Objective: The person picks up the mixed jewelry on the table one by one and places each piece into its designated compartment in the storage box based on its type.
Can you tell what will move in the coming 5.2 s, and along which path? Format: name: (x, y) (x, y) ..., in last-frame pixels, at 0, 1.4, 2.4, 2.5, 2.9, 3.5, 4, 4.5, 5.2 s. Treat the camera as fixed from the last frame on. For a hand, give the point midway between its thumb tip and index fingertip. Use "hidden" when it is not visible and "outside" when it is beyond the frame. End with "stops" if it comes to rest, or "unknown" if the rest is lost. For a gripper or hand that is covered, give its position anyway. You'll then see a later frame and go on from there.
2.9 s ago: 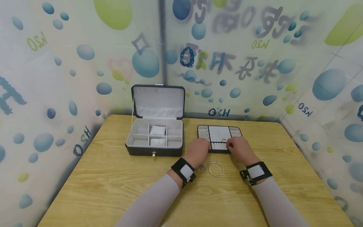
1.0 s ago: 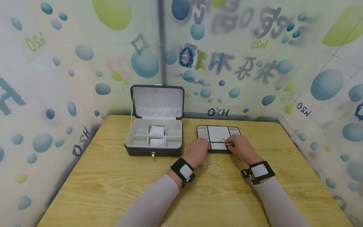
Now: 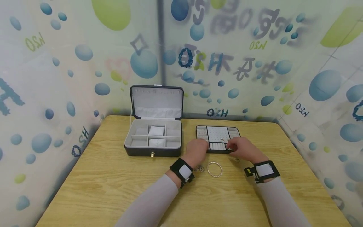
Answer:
right hand: (225, 152) (231, 159) (234, 156) stops

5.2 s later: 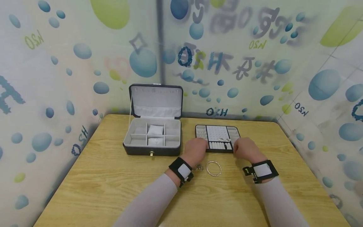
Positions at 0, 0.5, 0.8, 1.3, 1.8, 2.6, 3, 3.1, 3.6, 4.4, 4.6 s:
right hand: (234, 154) (230, 145) (229, 143) (228, 142) (227, 142) stops

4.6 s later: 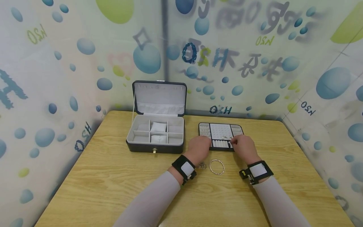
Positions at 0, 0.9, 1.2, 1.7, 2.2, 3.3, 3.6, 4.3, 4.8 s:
right hand: (229, 143) (230, 144) (229, 144) (229, 144) (230, 144) (221, 157) (219, 161) (217, 165) (218, 161)

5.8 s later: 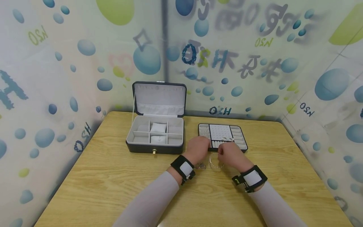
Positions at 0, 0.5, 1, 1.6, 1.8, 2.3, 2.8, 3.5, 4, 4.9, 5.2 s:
silver bangle: (217, 161) (218, 152) (217, 148) (214, 147) (212, 147) (199, 137) (182, 132) (175, 135) (174, 137) stops
left hand: (204, 149) (205, 145) (210, 139) (208, 142) (207, 141) (194, 133) (177, 128) (170, 129) (171, 131) (173, 134) (173, 134)
right hand: (218, 156) (220, 149) (220, 144) (217, 144) (216, 143) (211, 144) (202, 151) (182, 150) (178, 149) stops

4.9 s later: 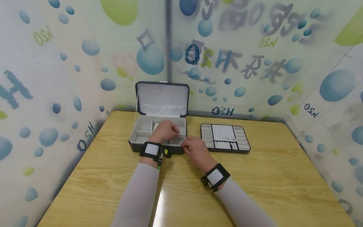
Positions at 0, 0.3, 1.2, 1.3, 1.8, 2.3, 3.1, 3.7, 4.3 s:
thin silver chain necklace: (202, 167) (202, 167) (202, 167) (202, 167) (202, 167) (202, 167) (201, 167) (202, 167) (210, 145)
left hand: (176, 134) (176, 134) (174, 137) (174, 137) (178, 135) (178, 134) (180, 135) (181, 135) (190, 136)
right hand: (179, 147) (179, 147) (179, 147) (179, 147) (180, 146) (182, 145) (196, 164) (196, 160) (208, 143)

